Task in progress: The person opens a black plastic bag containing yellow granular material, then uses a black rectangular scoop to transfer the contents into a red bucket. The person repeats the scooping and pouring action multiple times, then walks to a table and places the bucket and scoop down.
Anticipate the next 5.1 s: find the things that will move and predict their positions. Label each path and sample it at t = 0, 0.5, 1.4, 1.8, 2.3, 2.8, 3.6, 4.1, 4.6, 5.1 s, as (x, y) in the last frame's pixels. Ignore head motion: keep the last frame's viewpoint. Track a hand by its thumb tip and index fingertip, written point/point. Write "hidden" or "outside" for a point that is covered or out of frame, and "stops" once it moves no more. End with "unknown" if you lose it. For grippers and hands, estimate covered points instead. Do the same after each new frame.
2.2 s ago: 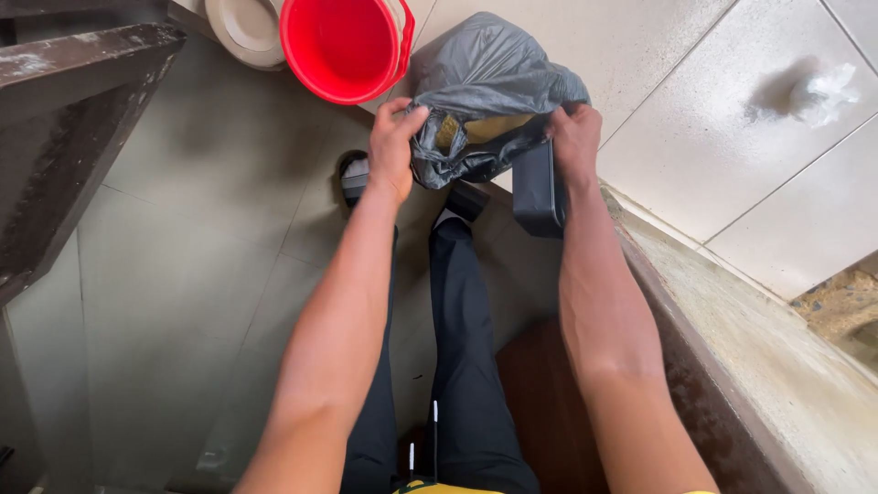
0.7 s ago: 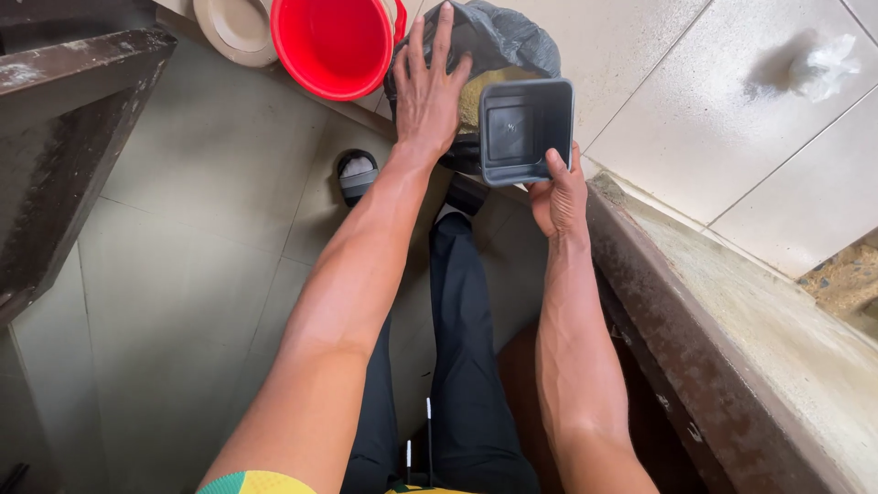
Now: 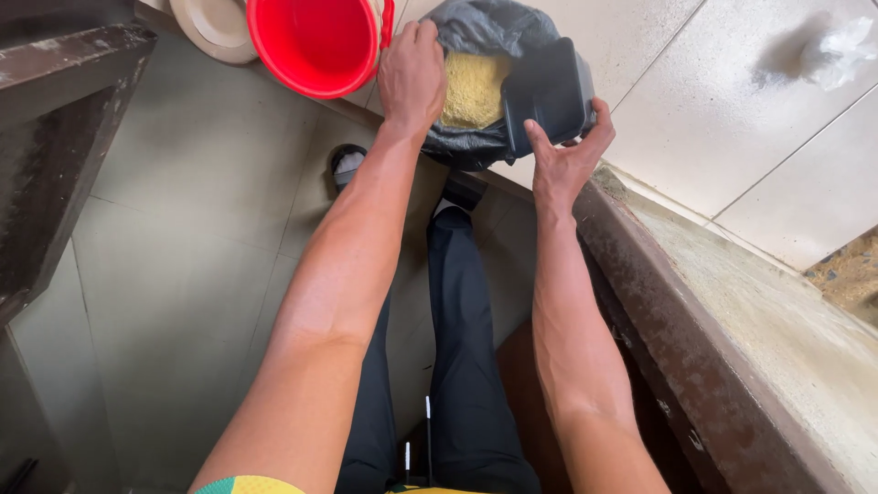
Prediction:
black rectangular scoop: (547, 96) (541, 82) (513, 100) (534, 99) (544, 82) (473, 42) (431, 63) (427, 61) (425, 57) (436, 60)
black plastic bag: (487, 82) (494, 77) (475, 55) (492, 46) (482, 121) stops
left hand: (437, 42)/(431, 35) (451, 55)/(427, 46) (437, 71)/(420, 52) (431, 83)/(407, 47) (345, 63)/(341, 75) (365, 92)/(348, 85) (373, 80)/(345, 64) (372, 79)/(342, 63) (374, 81)/(348, 65) (381, 81)/(357, 68)
right hand: (524, 120)/(597, 98) (498, 122)/(565, 89) (525, 128)/(553, 89) (541, 131)/(566, 86) (557, 117)/(587, 79) (493, 78)/(550, 13) (418, 97)/(465, 33) (415, 94)/(461, 33) (413, 105)/(445, 41) (415, 106)/(444, 43)

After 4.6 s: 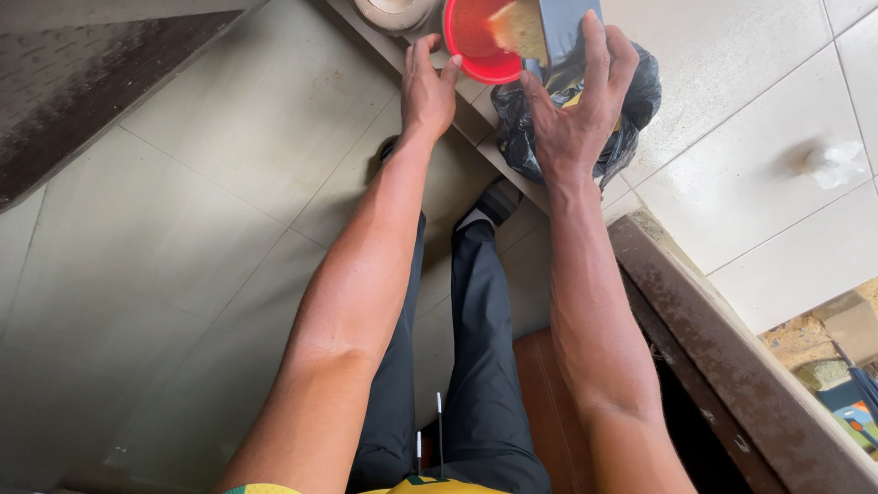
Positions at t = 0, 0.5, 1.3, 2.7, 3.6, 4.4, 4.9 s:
black rectangular scoop: (557, 30) (564, 36) (588, 43) (575, 97) (594, 102) (581, 121) (613, 118)
black plastic bag: (528, 121) (528, 121) (528, 121) (574, 73) (563, 92) (571, 67) (554, 138)
left hand: (457, 57)/(435, 36) (462, 60)/(441, 43) (461, 63)/(438, 53) (523, 115)/(509, 81) (532, 106)/(514, 59) (519, 99)/(510, 65) (506, 115)/(495, 84)
right hand: (519, 75)/(590, 18) (519, 78)/(588, 19) (546, 69)/(640, 32) (552, 134)/(608, 105) (555, 140)/(622, 118) (589, 158)/(611, 123) (618, 162)/(646, 132)

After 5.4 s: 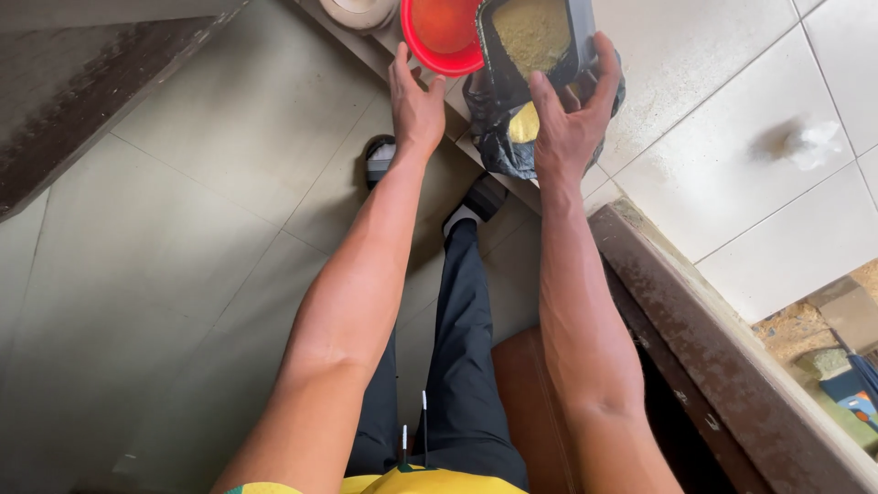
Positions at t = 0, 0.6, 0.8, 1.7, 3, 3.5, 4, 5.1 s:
black rectangular scoop: (538, 44) (526, 28) (528, 28) (531, 31) (512, 21) (572, 83) (537, 60) (489, 65)
black plastic bag: (519, 121) (519, 121) (519, 121) (519, 121) (519, 121) (519, 121) (492, 63) (470, 31)
left hand: (440, 79)/(402, 44) (448, 94)/(412, 43) (450, 94)/(415, 44) (448, 99)/(417, 47) (455, 106)/(442, 83) (463, 108)/(450, 90) (483, 118)/(437, 83) (434, 80)/(429, 70)
right hand: (531, 78)/(598, 37) (496, 69)/(567, 17) (498, 67)/(569, 17) (491, 69)/(561, 11) (482, 55)/(550, 9) (579, 114)/(627, 101) (519, 105)/(559, 58) (510, 81)/(526, 57)

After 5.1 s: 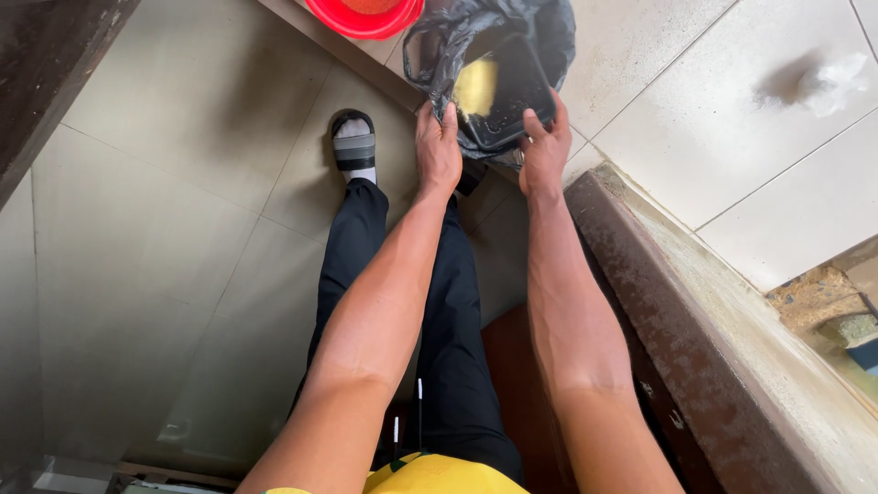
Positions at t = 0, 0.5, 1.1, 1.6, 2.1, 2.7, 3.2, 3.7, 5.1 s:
black rectangular scoop: (508, 92) (543, 105) (570, 62) (520, 36) (519, 39) (527, 32) (515, 36) (487, 51) (571, 101)
black plastic bag: (491, 62) (509, 61) (505, 118) (505, 118) (505, 118) (505, 118) (505, 118) (505, 118) (539, 95)
left hand: (450, 106)/(444, 93) (457, 115)/(441, 90) (450, 95)/(432, 78) (452, 101)/(419, 48) (463, 103)/(423, 48) (453, 111)/(442, 46) (442, 117)/(440, 54) (441, 119)/(437, 54) (517, 139)/(475, 119)
right hand: (528, 111)/(546, 86) (572, 123)/(577, 107) (584, 102)/(636, 73) (495, 57)/(567, 12) (493, 66)/(562, 21) (498, 73)/(561, 22) (483, 74)/(549, 15) (458, 88)/(507, 24) (547, 140)/(598, 93)

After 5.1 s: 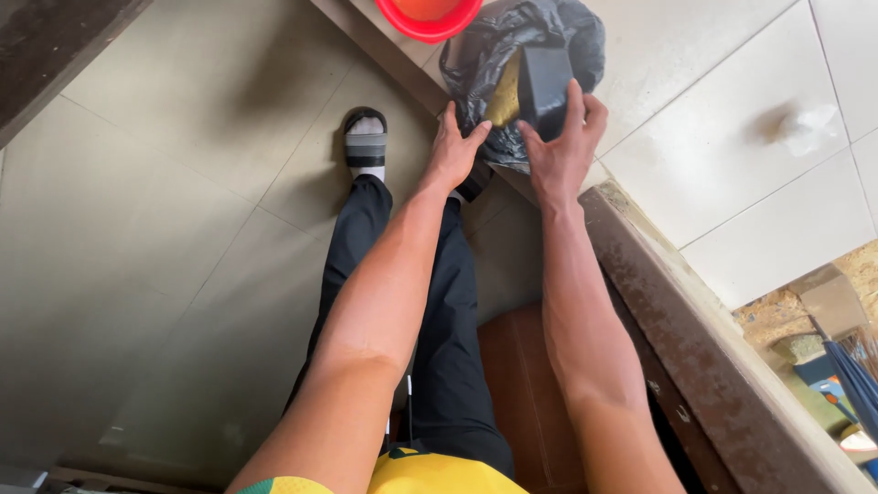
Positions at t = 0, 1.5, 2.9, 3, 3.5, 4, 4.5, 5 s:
black rectangular scoop: (546, 89) (529, 106) (581, 8) (581, 9) outside (581, 0) outside (595, 72)
black plastic bag: (514, 80) (516, 52) (551, 106) stops
left hand: (490, 125)/(449, 101) (453, 106)/(443, 91) (446, 86)/(439, 82) (446, 85)/(439, 80) (438, 90)/(434, 86) (437, 91)/(432, 87) (437, 99)/(431, 98) (511, 121)/(471, 88)
right hand: (520, 128)/(573, 83) (545, 137)/(554, 107) (550, 36)/outside (546, 35)/outside (542, 39)/outside (528, 48)/outside (560, 39)/(664, 8) (563, 105)/(629, 78)

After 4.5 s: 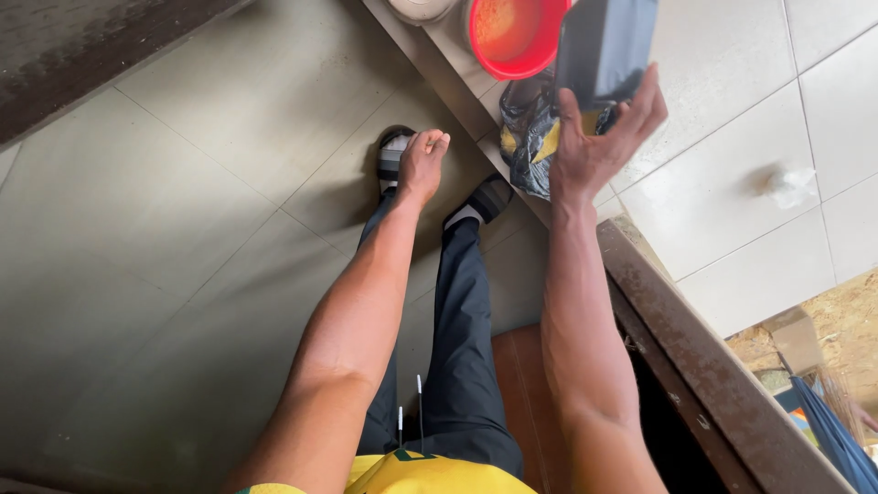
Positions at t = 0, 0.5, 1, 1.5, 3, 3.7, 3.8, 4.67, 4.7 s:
black rectangular scoop: (605, 49) (594, 122) (583, 109) (560, 111) (648, 72) (655, 40) (662, 38) (651, 28) (655, 26)
black plastic bag: (542, 134) (542, 134) (593, 96) (618, 85) (597, 119) stops
left hand: (446, 135)/(441, 133) (513, 160)/(479, 128) (522, 132)/(493, 87) (513, 117)/(504, 85) (507, 115)/(502, 85) (514, 111)/(506, 82) stops
right hand: (559, 90)/(652, 71) (563, 150)/(625, 130) (549, 141)/(611, 115) (542, 142)/(590, 113) (650, 104)/(703, 89) (620, 67)/(701, 38) (625, 62)/(707, 35) (600, 61)/(685, 29) (601, 58)/(687, 26)

